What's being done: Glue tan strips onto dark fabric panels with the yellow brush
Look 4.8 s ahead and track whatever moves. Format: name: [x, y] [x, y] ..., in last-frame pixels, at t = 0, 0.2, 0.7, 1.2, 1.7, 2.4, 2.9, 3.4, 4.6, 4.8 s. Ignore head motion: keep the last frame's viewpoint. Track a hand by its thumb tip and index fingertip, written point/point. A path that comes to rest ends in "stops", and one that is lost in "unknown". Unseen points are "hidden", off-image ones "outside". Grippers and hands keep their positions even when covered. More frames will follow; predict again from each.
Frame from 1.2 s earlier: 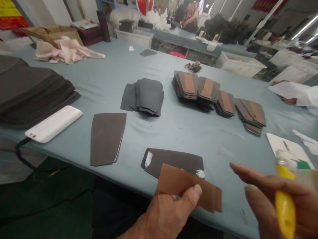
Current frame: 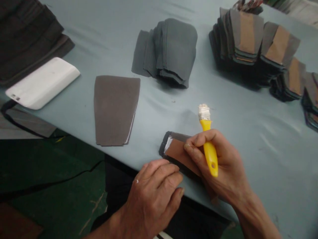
yellow glue brush: [208, 139] [203, 138] [201, 137] [200, 136] stops
tan strip: [189, 159] [186, 157] [183, 153] [183, 152] [181, 151] [180, 151] [180, 150] [180, 150] [182, 154] [182, 153]
left hand: [178, 183]/[185, 179] [177, 181]/[182, 178] [177, 179]/[182, 179] [176, 179]/[183, 177] [176, 179]/[183, 175] [172, 164]/[179, 157] [173, 157]/[179, 148] [173, 159]/[177, 149] [175, 161]/[179, 146] [175, 161]/[178, 145]
right hand: [187, 146]/[195, 148] [184, 144]/[191, 146] [185, 145]/[190, 144] [184, 144]/[188, 145] stops

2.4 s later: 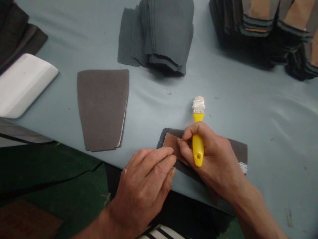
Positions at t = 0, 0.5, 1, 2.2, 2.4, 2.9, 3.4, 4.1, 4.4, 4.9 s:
left hand: [169, 167]/[177, 159] [171, 158]/[177, 147] [170, 161]/[175, 150] [173, 163]/[177, 145] [173, 163]/[176, 144] [176, 164]/[178, 146] [176, 164]/[175, 145] [168, 176]/[175, 171] [167, 151]/[175, 144] [172, 149]/[177, 142]

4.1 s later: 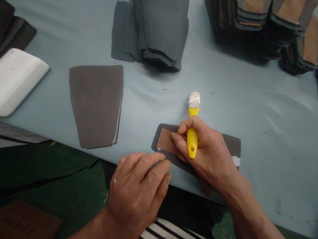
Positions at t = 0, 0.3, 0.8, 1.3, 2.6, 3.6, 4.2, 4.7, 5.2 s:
yellow glue brush: [193, 125] [193, 125] [192, 124] [194, 129] [272, 146] [298, 156] [275, 158] [251, 143] [310, 166]
tan strip: [172, 145] [173, 146] [174, 146] [177, 144] [208, 149] [207, 149] [204, 150] [204, 150] [208, 153]
left hand: [163, 170]/[169, 165] [162, 147]/[169, 140] [167, 145]/[172, 138] [166, 143]/[176, 137] [167, 143]/[177, 135] [167, 142]/[173, 134] [168, 142]/[173, 136] [167, 143]/[176, 138] [166, 143]/[172, 138]
right hand: [177, 136]/[182, 137] [175, 135]/[180, 136] [175, 135]/[179, 135] [182, 141]/[181, 137] [244, 153]/[254, 156] [258, 161]/[269, 162] [239, 162]/[249, 168] [225, 155]/[230, 162] [252, 163]/[261, 168]

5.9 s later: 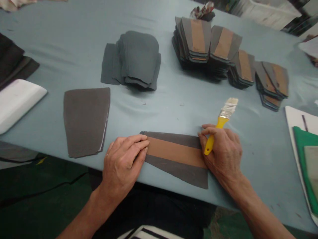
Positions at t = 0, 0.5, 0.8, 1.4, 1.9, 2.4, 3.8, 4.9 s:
yellow glue brush: [219, 126] [212, 139] [212, 139] [208, 124] [215, 125] [215, 137] [181, 171] [239, 175]
tan strip: [176, 153] [172, 152] [171, 151] [177, 153] [178, 153] [176, 153] [167, 225] [198, 164]
dark brown fabric panel: [176, 158] [176, 158] [176, 158] [176, 158] [176, 158] [177, 159] [166, 213] [191, 160]
left hand: [145, 148]/[150, 143] [143, 148]/[149, 144] [134, 144]/[140, 136] [171, 125]/[170, 113] [161, 120]/[155, 106] [152, 195]/[160, 196] [169, 215]/[167, 213] unknown
right hand: [203, 134]/[203, 135] [194, 147]/[195, 151] [195, 146]/[196, 150] [191, 132]/[193, 132] [197, 131]/[199, 129] [197, 144]/[199, 142] [175, 196]/[173, 198] [222, 169]/[220, 168]

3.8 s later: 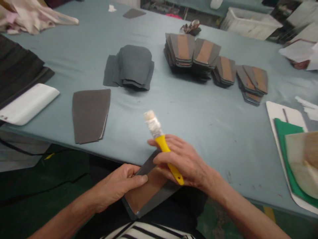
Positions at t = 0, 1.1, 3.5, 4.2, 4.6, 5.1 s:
yellow glue brush: [163, 146] [215, 153] [170, 59] [137, 67] [138, 60] [311, 36]
tan strip: [152, 188] [181, 146] hidden hidden hidden hidden
dark brown fabric panel: [155, 188] [181, 146] hidden hidden hidden hidden
dark grey fabric panel: [136, 64] [136, 64] [136, 64] [129, 62] [125, 56] [224, 96]
right hand: [158, 164]/[156, 165] [200, 147]/[201, 150] [155, 75]/[160, 66] [130, 81]/[135, 77] [130, 68]/[136, 72] [266, 32]/[269, 46]

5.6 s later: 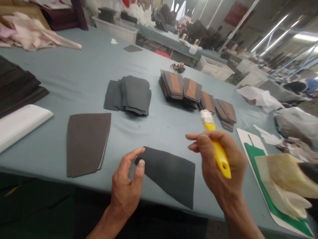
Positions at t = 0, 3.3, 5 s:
yellow glue brush: [216, 144] [133, 127] hidden
dark grey fabric panel: [168, 174] [129, 156] [129, 156]
left hand: [140, 161]/[142, 150] [86, 157]/[94, 150] outside
right hand: [193, 136]/[194, 141] [123, 118]/[127, 127] unknown

